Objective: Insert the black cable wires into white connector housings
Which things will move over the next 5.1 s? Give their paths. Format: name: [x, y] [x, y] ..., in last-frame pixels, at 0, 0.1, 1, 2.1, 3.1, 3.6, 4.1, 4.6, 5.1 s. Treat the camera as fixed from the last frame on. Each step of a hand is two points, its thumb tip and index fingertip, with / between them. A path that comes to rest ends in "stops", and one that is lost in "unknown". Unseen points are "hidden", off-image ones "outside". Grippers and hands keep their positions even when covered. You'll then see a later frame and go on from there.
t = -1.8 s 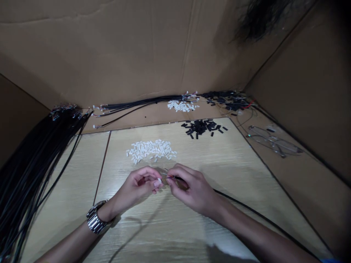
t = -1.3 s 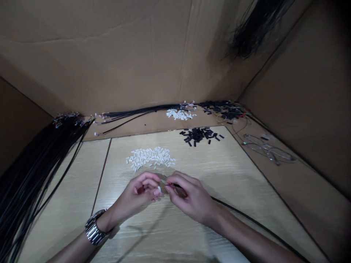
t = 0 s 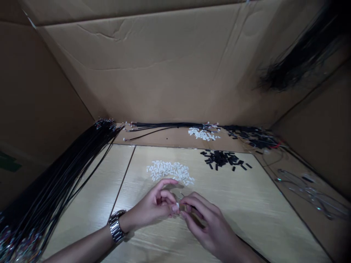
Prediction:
black cable with exposed wires: [244, 242] [243, 241] [246, 244] [251, 245] [251, 245] [254, 244] [248, 238] [247, 238] [248, 243]
left hand: [180, 210]/[178, 184] [179, 210]/[178, 183] [178, 211]/[179, 186] [178, 210]/[181, 188] [177, 210]/[178, 191] [177, 204]/[174, 188] [177, 202]/[178, 203] [180, 208]/[179, 207] [180, 211]/[180, 210]
right hand: [185, 212]/[180, 211] [185, 212]/[179, 209] [181, 214]/[177, 214] [179, 215]/[174, 209] [181, 214]/[176, 212] [188, 206]/[178, 204] [187, 206]/[178, 202] [186, 209]/[178, 207] [186, 209]/[183, 208]

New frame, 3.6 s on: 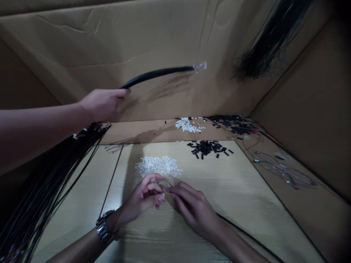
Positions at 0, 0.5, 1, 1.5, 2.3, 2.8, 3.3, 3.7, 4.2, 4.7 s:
black cable with exposed wires: [230, 222] [225, 217] [225, 217] [226, 222] [224, 221] [223, 223] [222, 222] [219, 217] stops
left hand: [164, 197]/[162, 182] [164, 195]/[165, 195] [167, 200]/[166, 199] [167, 202]/[168, 202] [165, 201]/[164, 196] stops
right hand: [174, 197]/[164, 196] [174, 197]/[165, 194] [173, 200]/[166, 199] [172, 200]/[169, 200] [173, 201]/[171, 201] [172, 201]/[173, 204] [172, 201]/[173, 204] [172, 202]/[169, 201] [173, 204]/[170, 203] [172, 203]/[170, 205]

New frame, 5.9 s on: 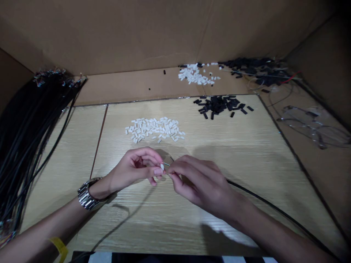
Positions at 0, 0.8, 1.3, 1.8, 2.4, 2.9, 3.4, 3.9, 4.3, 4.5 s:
black cable with exposed wires: [240, 187] [240, 187] [239, 187] [236, 187] [236, 188] [239, 190] [235, 191] [234, 190] [245, 203] [249, 206]
left hand: [162, 172]/[162, 164] [162, 169]/[161, 167] [163, 169]/[161, 167] [165, 168]/[162, 167] [165, 168]/[161, 167] [161, 160]/[161, 168] [164, 167]/[161, 176] [167, 169]/[162, 175] [163, 169]/[158, 175] [166, 177]/[160, 182]
right hand: [172, 172]/[168, 174] [172, 171]/[169, 175] [171, 171]/[168, 174] [170, 171]/[167, 173] [169, 170]/[167, 173] [172, 170]/[169, 173] [171, 171]/[165, 173] [170, 171]/[165, 173] [172, 166]/[169, 166] [171, 165]/[169, 164]

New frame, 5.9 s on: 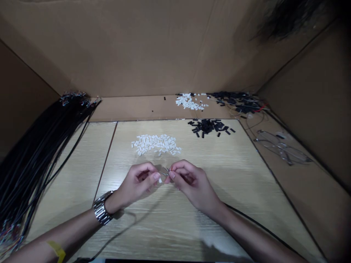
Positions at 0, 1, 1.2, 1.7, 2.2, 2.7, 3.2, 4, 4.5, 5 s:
black cable with exposed wires: [235, 210] [228, 209] [227, 209] [225, 210] [226, 210] [221, 210] [223, 211] [228, 216] [234, 218] [234, 211]
white connector housing: [160, 180] [156, 185] [156, 185] [155, 186] hidden hidden hidden hidden [158, 180] [161, 173]
left hand: [160, 175]/[156, 179] [163, 174]/[163, 175] [163, 174]/[161, 176] [164, 174]/[163, 175] [164, 174]/[164, 173] [164, 171]/[163, 171] [165, 173]/[164, 173] [164, 174]/[163, 173] [164, 172]/[164, 171] [158, 164]/[161, 171]
right hand: [168, 173]/[170, 174] [163, 177]/[165, 182] [163, 178]/[164, 181] [163, 179]/[164, 181] [164, 176]/[164, 178] [165, 173]/[166, 174] [166, 173]/[167, 177] [164, 175]/[169, 177] [165, 178]/[164, 181] [168, 178]/[167, 179]

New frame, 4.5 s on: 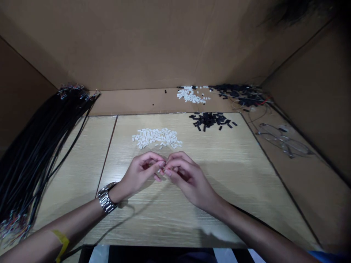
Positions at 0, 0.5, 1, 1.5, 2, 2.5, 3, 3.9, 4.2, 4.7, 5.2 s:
black cable with exposed wires: [235, 207] [235, 201] [232, 196] [225, 191] [223, 189] [224, 190] [224, 191] [223, 191] [220, 189] [221, 190] [232, 196]
left hand: [165, 164]/[165, 164] [159, 156]/[162, 163] [164, 169]/[163, 175] [163, 173]/[164, 177] [162, 172]/[164, 177] [162, 174]/[161, 179] [162, 175]/[160, 181] [163, 177]/[161, 183] [167, 175]/[161, 183] [166, 171]/[160, 178] [163, 169]/[157, 177]
right hand: [166, 170]/[166, 172] [170, 170]/[168, 171] [171, 172]/[170, 174] [172, 174]/[170, 176] [173, 176]/[170, 177] [171, 176]/[169, 178] [171, 176]/[169, 179] [170, 178]/[168, 180] [171, 177]/[166, 178] [171, 173]/[167, 175] [171, 164]/[171, 167]

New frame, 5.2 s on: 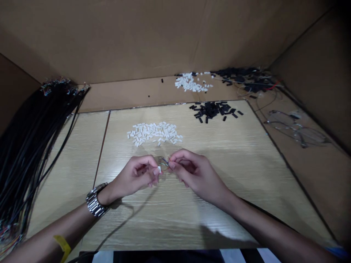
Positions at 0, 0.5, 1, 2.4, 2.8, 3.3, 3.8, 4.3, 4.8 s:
black cable with exposed wires: [242, 199] [244, 203] [243, 201] [243, 204] [240, 199] [239, 199] [237, 198] stops
left hand: [161, 169]/[155, 177] [162, 168]/[161, 174] [162, 173]/[162, 161] [162, 167]/[161, 169] [163, 172]/[164, 171] [161, 166]/[164, 165] [162, 166]/[165, 167] [163, 167]/[165, 170] [163, 170]/[163, 169]
right hand: [169, 163]/[170, 166] [168, 167]/[168, 170] [169, 167]/[167, 171] [169, 173]/[167, 175] [169, 172]/[168, 173] [171, 170]/[171, 173] [171, 168]/[171, 172] [171, 169]/[171, 173] [172, 171]/[171, 174]

